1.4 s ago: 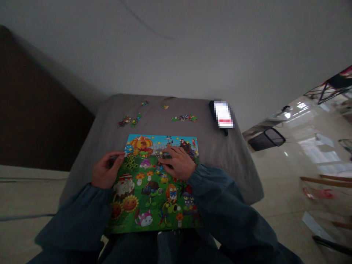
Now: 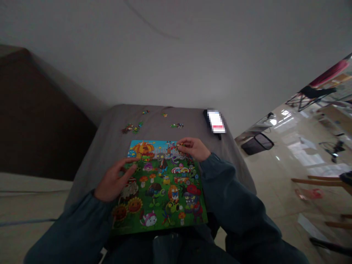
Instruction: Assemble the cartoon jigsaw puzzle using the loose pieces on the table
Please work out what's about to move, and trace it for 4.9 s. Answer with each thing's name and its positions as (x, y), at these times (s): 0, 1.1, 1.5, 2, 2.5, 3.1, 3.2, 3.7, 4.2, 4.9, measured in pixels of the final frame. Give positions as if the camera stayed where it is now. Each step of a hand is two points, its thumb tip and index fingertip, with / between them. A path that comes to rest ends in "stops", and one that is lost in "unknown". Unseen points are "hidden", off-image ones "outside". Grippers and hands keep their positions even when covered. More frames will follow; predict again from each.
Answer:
red and green puzzle piece: (179, 146) (188, 191) (196, 193) hidden hidden hidden hidden (186, 186) stops
multicolored puzzle piece: (182, 144) (187, 143) (186, 144) (184, 145) (185, 148) (178, 154) (178, 152) (177, 151) (178, 152) (175, 155)
left hand: (140, 165)/(139, 161) (186, 194)/(189, 191) (197, 199)/(195, 203) (196, 210)/(201, 203) (190, 202)/(195, 200) (160, 166)/(160, 163) (160, 169)/(162, 165) (179, 188)/(182, 184) (178, 194)/(182, 186) (145, 165)/(143, 162)
right hand: (175, 148)/(175, 144) (183, 147)/(181, 142) (181, 148)/(178, 144) (179, 149)/(176, 146) (178, 151)/(176, 149) (173, 160)/(171, 156) (175, 156)/(172, 152) (174, 156)/(171, 152) (174, 156)/(171, 153) (175, 155)/(168, 151)

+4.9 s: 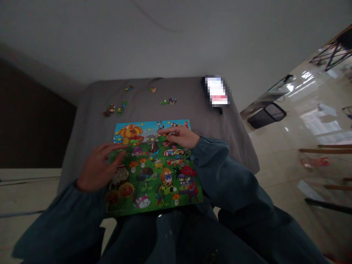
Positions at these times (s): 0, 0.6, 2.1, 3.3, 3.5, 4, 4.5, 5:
multicolored puzzle piece: (163, 138) (164, 142) (169, 153) hidden hidden hidden hidden hidden
left hand: (127, 152)/(127, 148) (107, 145)/(107, 145) (107, 147)/(109, 144) (130, 159)/(133, 153) (170, 170)/(171, 162) (175, 169)/(174, 166) (175, 170)/(184, 162) (167, 169)/(175, 171)
right hand: (163, 138)/(155, 134) (165, 143)/(166, 139) (175, 155)/(172, 150) (190, 172)/(184, 168) (188, 172)/(183, 170) (188, 173)/(182, 169) (188, 173)/(182, 169) (186, 177)/(181, 171)

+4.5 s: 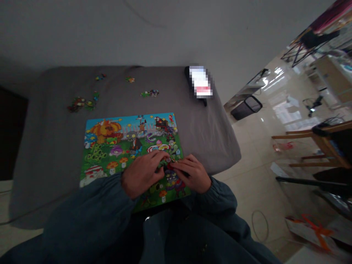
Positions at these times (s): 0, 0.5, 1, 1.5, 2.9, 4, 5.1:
left hand: (160, 167)/(169, 159) (152, 167)/(161, 169) (161, 197)/(172, 183) (160, 175)/(161, 164) (157, 191)/(159, 172) (80, 144)/(84, 142) (81, 146)/(85, 143)
right hand: (174, 169)/(167, 166) (172, 174)/(167, 168) (173, 172)/(167, 168) (174, 172)/(167, 167) (166, 166)/(163, 159) (159, 165)/(159, 163) (160, 165)/(159, 163)

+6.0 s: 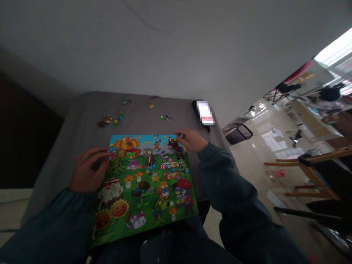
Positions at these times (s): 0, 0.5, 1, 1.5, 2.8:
purple and white puzzle piece: (168, 117) (167, 118) (150, 114) (151, 131) (171, 149)
yellow puzzle piece: (151, 106) (151, 106) (150, 107) (148, 128) (166, 176)
left hand: (110, 157)/(113, 155) (109, 157)/(113, 156) (107, 158)/(115, 157) (110, 157)/(115, 155) (166, 179)/(167, 175)
right hand: (177, 139)/(173, 136) (163, 117)/(165, 114) (145, 107)/(148, 105) (148, 132)/(147, 128) (169, 149)/(167, 143)

